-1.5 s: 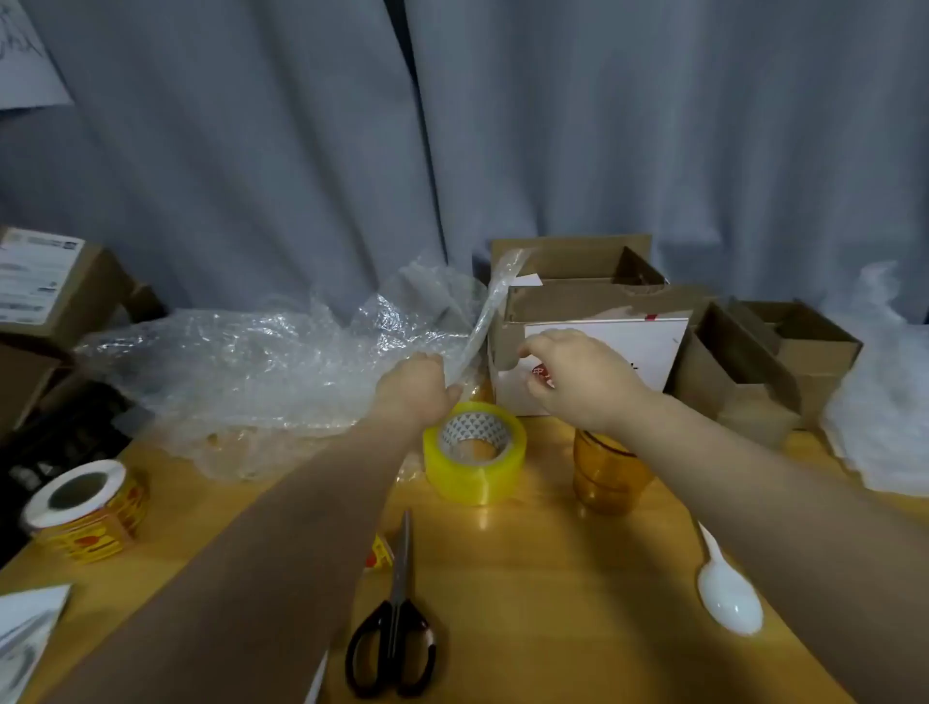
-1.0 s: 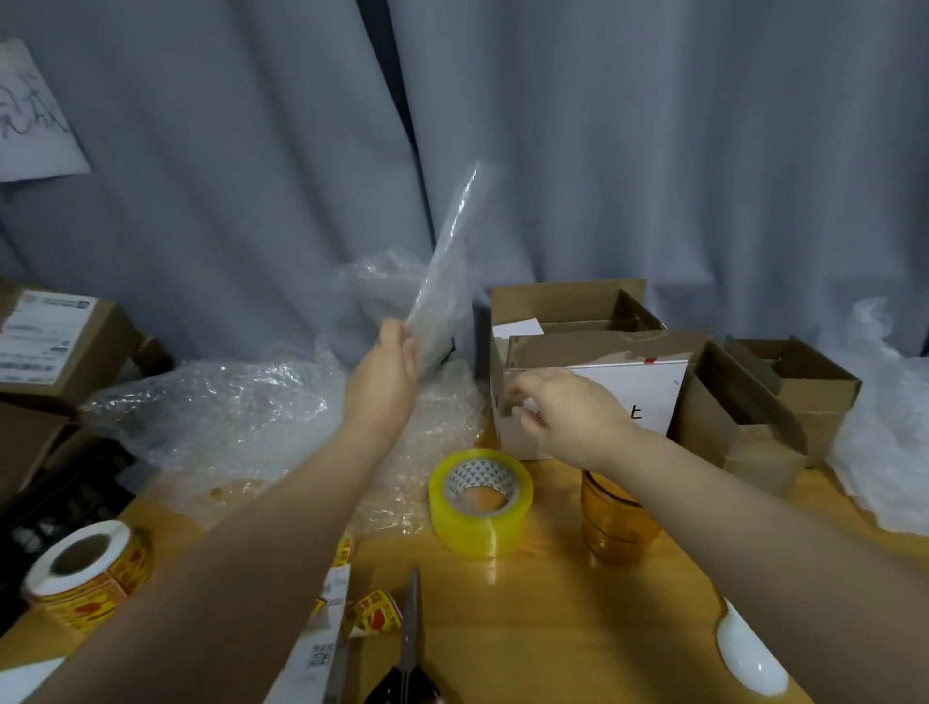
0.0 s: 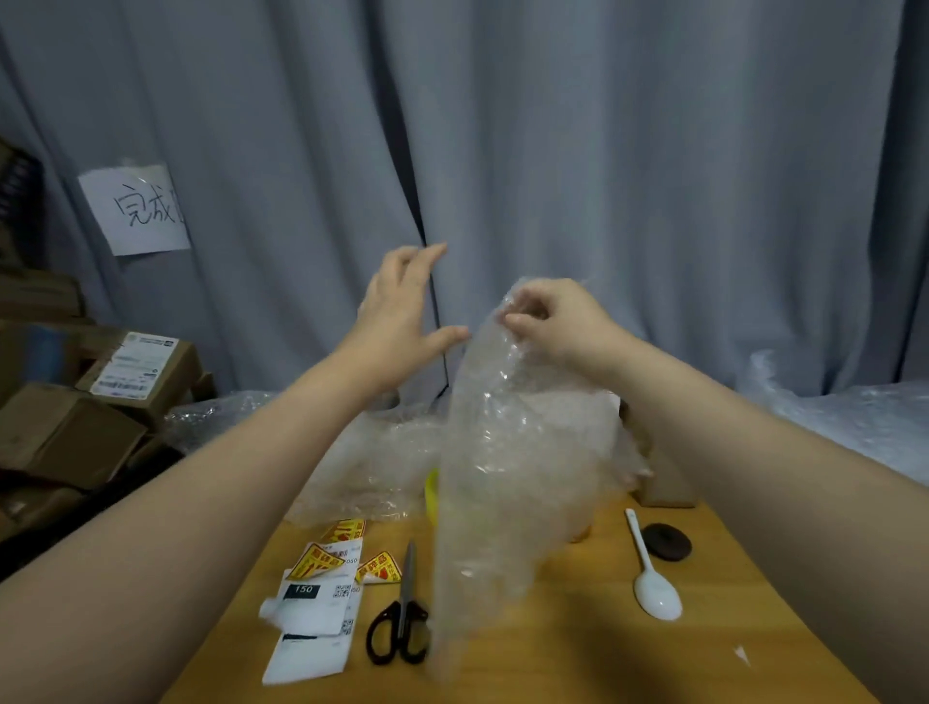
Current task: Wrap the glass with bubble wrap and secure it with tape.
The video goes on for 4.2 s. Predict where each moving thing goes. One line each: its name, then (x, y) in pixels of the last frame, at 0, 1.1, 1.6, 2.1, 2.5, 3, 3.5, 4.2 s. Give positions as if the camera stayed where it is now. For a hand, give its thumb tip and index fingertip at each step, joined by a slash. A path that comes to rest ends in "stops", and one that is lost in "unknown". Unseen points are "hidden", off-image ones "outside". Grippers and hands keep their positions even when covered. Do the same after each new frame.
clear bubble wrap sheet: (515, 457) (463, 379) (485, 291) (494, 461) (488, 464) (502, 474) (508, 485) (505, 487)
amber drinking glass: (575, 515) (575, 515) (575, 515) (575, 515) (570, 484) (604, 468) (630, 444) (519, 521)
left hand: (469, 328)/(445, 240) (396, 257)/(389, 268) (389, 270)/(393, 272) (494, 563)/(506, 512) (494, 536)/(511, 505) (502, 554)/(530, 532) (499, 568)/(529, 562) (521, 565)/(515, 539)
right hand: (506, 316)/(500, 317) (546, 289)/(554, 292) (583, 304)/(582, 296) (509, 559)/(513, 540) (604, 498)/(580, 456) (605, 452)/(604, 444) (648, 405)/(644, 388) (500, 542)/(483, 538)

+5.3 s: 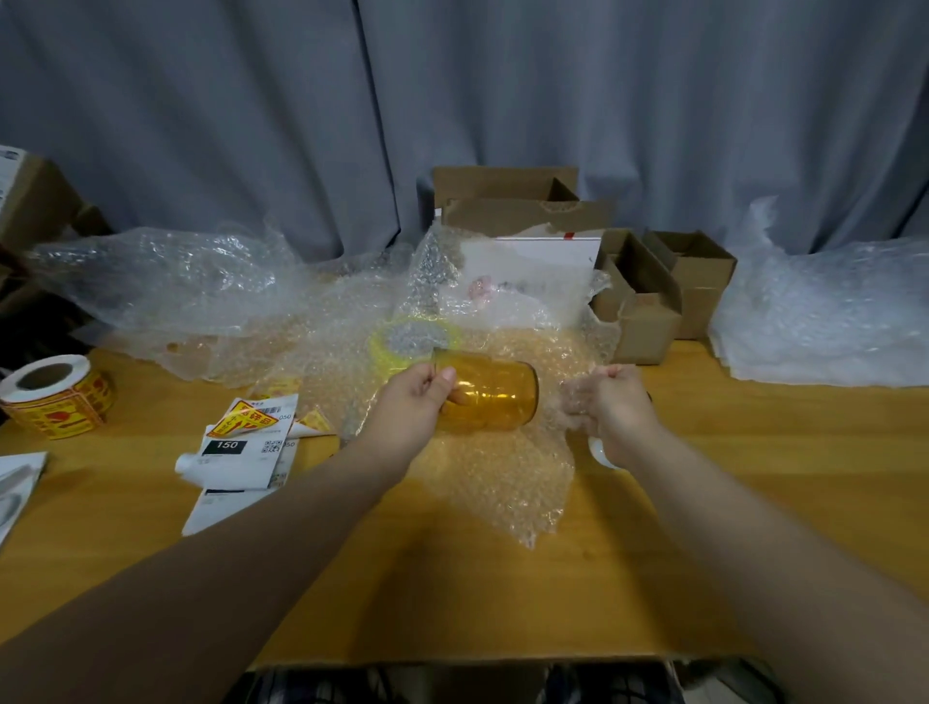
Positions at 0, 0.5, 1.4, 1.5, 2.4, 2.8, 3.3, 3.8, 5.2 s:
clear bubble wrap sheet: (486, 356) (474, 373) (438, 374) (435, 377) (471, 324) (484, 330) (507, 332) (528, 338) (528, 360)
amber drinking glass: (486, 392) (498, 437) (482, 430) (483, 430) (481, 403) (491, 399) (493, 404) (473, 389) (487, 408)
left hand: (449, 362)/(459, 391) (464, 400)/(470, 420) (325, 337)/(325, 340) (339, 318)/(336, 316) (463, 333)/(424, 280) (489, 393)/(461, 339) (459, 368)/(464, 373) (435, 356)/(439, 360) (400, 333)/(359, 335)
right hand: (591, 378)/(588, 371) (502, 381)/(524, 347) (491, 438)/(487, 389) (486, 445)/(489, 393) (472, 381)/(522, 338) (538, 338)/(539, 350) (575, 370)/(584, 355) (474, 476)/(470, 472) (448, 438)/(483, 365)

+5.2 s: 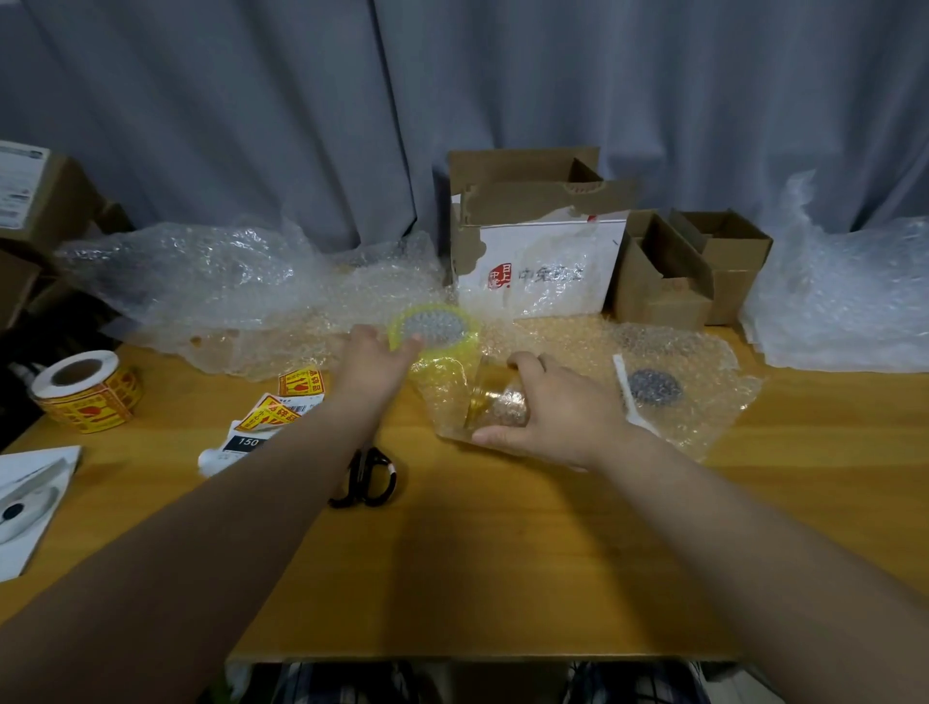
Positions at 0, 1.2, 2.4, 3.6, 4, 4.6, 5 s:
clear bubble wrap sheet: (552, 351) (479, 350) (492, 360) (489, 373) (480, 380) (466, 373) (460, 369)
amber drinking glass: (511, 402) (472, 417) (489, 420) (505, 455) stops
left hand: (420, 325)/(378, 328) (333, 339)/(327, 307) (515, 452)/(499, 362) (516, 403)/(507, 410) (512, 413)/(509, 418) (514, 404)/(512, 395) (538, 431)/(549, 400)
right hand: (471, 432)/(505, 357) (443, 467)/(437, 360) (576, 452)/(578, 431) (600, 412)/(615, 430) (588, 412)/(574, 401) (561, 393)/(562, 367) (553, 417)/(551, 357)

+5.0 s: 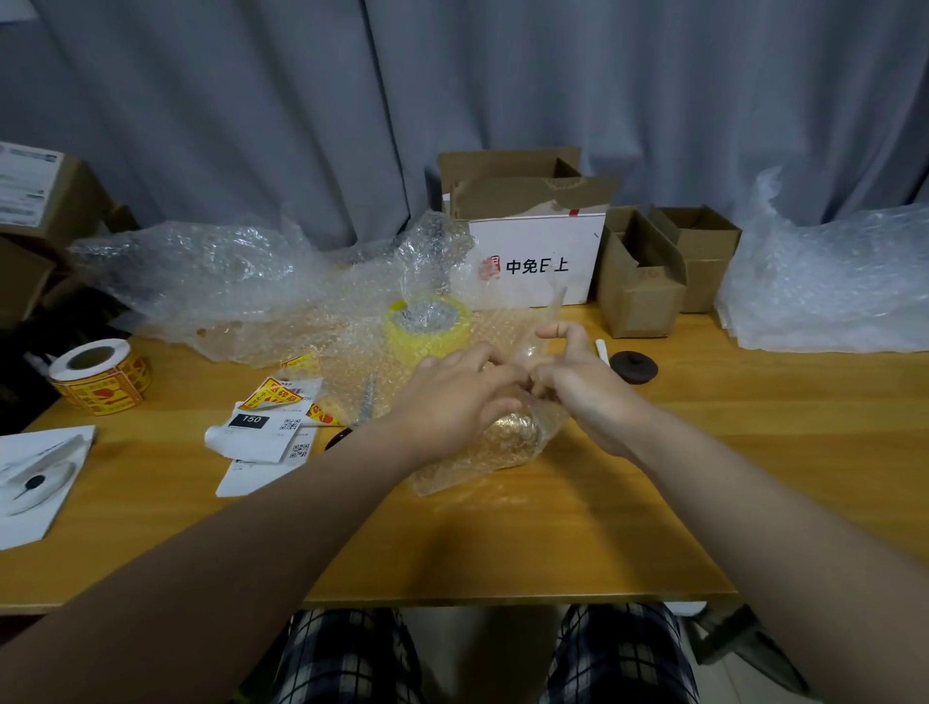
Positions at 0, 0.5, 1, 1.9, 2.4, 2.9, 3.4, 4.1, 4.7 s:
clear bubble wrap sheet: (450, 345) (460, 350) (454, 352) (456, 352) (455, 333) (470, 347) (479, 350) stops
amber drinking glass: (491, 427) (490, 432) (484, 427) (479, 431) (467, 404) (493, 420) stops
left hand: (521, 399)/(532, 373) (516, 384)/(511, 391) (498, 377)/(492, 389) (503, 465)/(511, 383) (496, 431)/(501, 357) (524, 451)/(528, 376) (532, 444)/(526, 377) (536, 387)/(507, 387) (528, 382)/(508, 398)
right hand: (536, 387)/(533, 334) (537, 377)/(533, 381) (504, 396)/(504, 395) (520, 354)/(526, 371) (534, 336)/(538, 350) (537, 358)/(538, 369) (530, 399)/(523, 396) (512, 380)/(526, 381) (551, 367)/(567, 394)

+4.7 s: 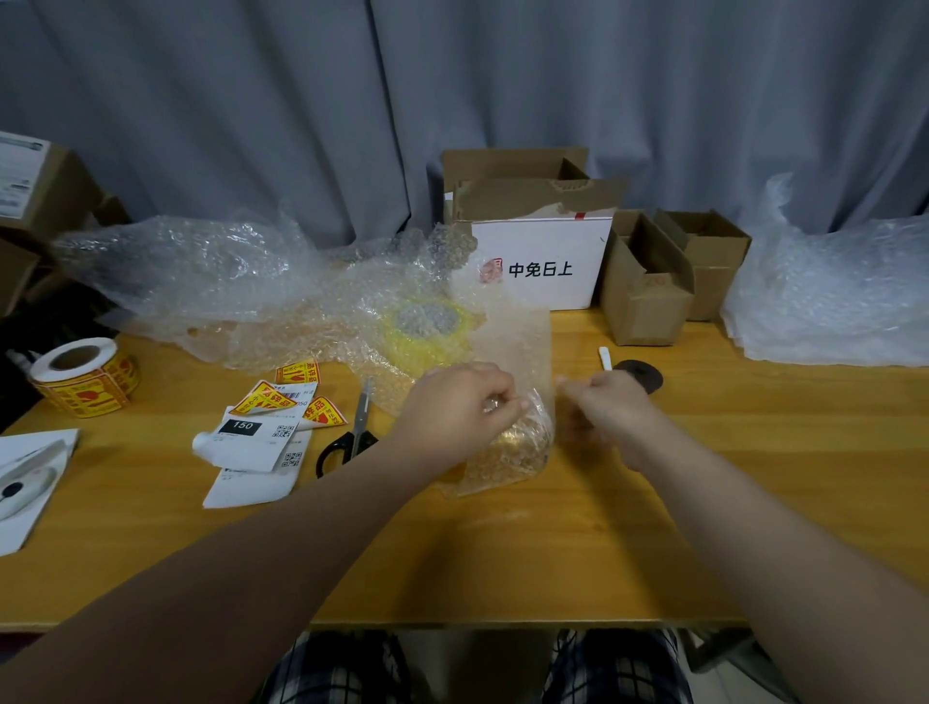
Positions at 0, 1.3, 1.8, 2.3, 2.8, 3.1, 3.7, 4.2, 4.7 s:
clear bubble wrap sheet: (479, 363) (478, 359) (463, 386) (456, 383) (456, 378) (439, 379) (436, 364) (471, 367) (445, 362)
amber drinking glass: (496, 433) (498, 434) (475, 430) (477, 426) (487, 414) (477, 419) (478, 412) (488, 389) (495, 400)
left hand: (530, 395)/(510, 410) (525, 396)/(513, 405) (448, 337)/(452, 340) (423, 359)/(406, 380) (405, 381)/(364, 363) (363, 369)/(364, 360) (467, 499)/(480, 386) (486, 428)/(503, 364) (513, 436)/(518, 356)
right hand: (554, 378)/(570, 406) (541, 387)/(539, 376) (478, 479)/(496, 383) (475, 473)/(500, 380) (479, 466)/(513, 378) (476, 466)/(510, 378) (474, 463)/(481, 373) (495, 400)/(497, 361) (498, 394)/(496, 380)

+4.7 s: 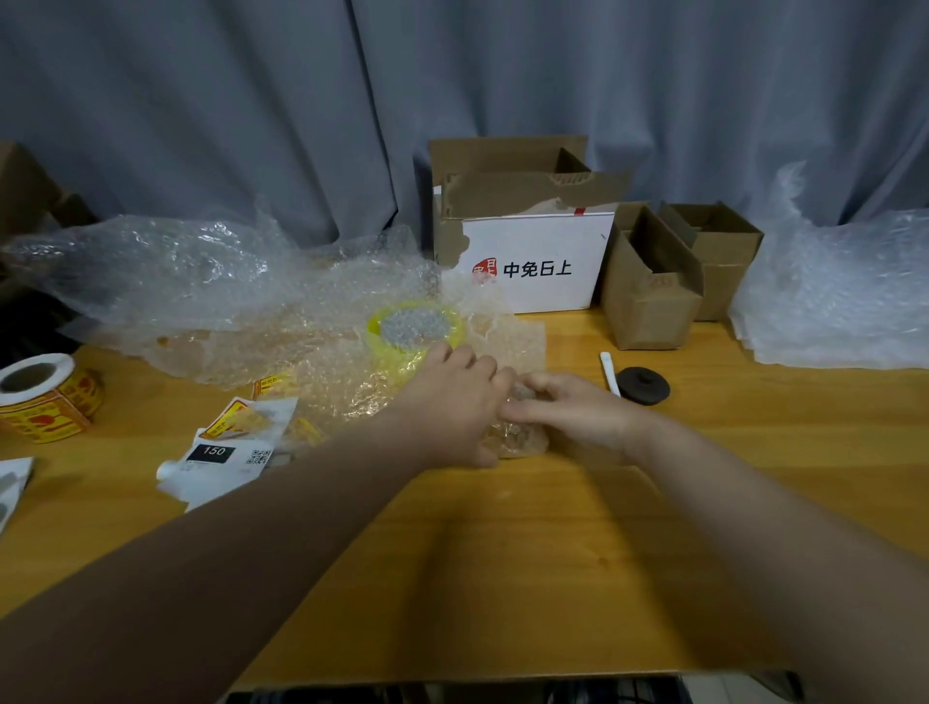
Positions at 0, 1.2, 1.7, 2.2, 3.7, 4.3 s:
clear bubble wrap sheet: (436, 377) (428, 392) (476, 387) (466, 391) (447, 389) (454, 394)
amber drinking glass: (491, 418) (492, 440) (493, 415) (490, 403) (486, 399) (480, 401)
left hand: (510, 457)/(514, 368) (472, 495)/(507, 411) (512, 464)/(520, 386) (517, 454)/(511, 383) (510, 446)/(505, 351) (508, 426)/(488, 361)
right hand: (493, 415)/(491, 394) (526, 402)/(513, 407) (526, 384)/(516, 393) (494, 424)/(504, 391) (513, 342)/(518, 374) (494, 380)/(489, 369)

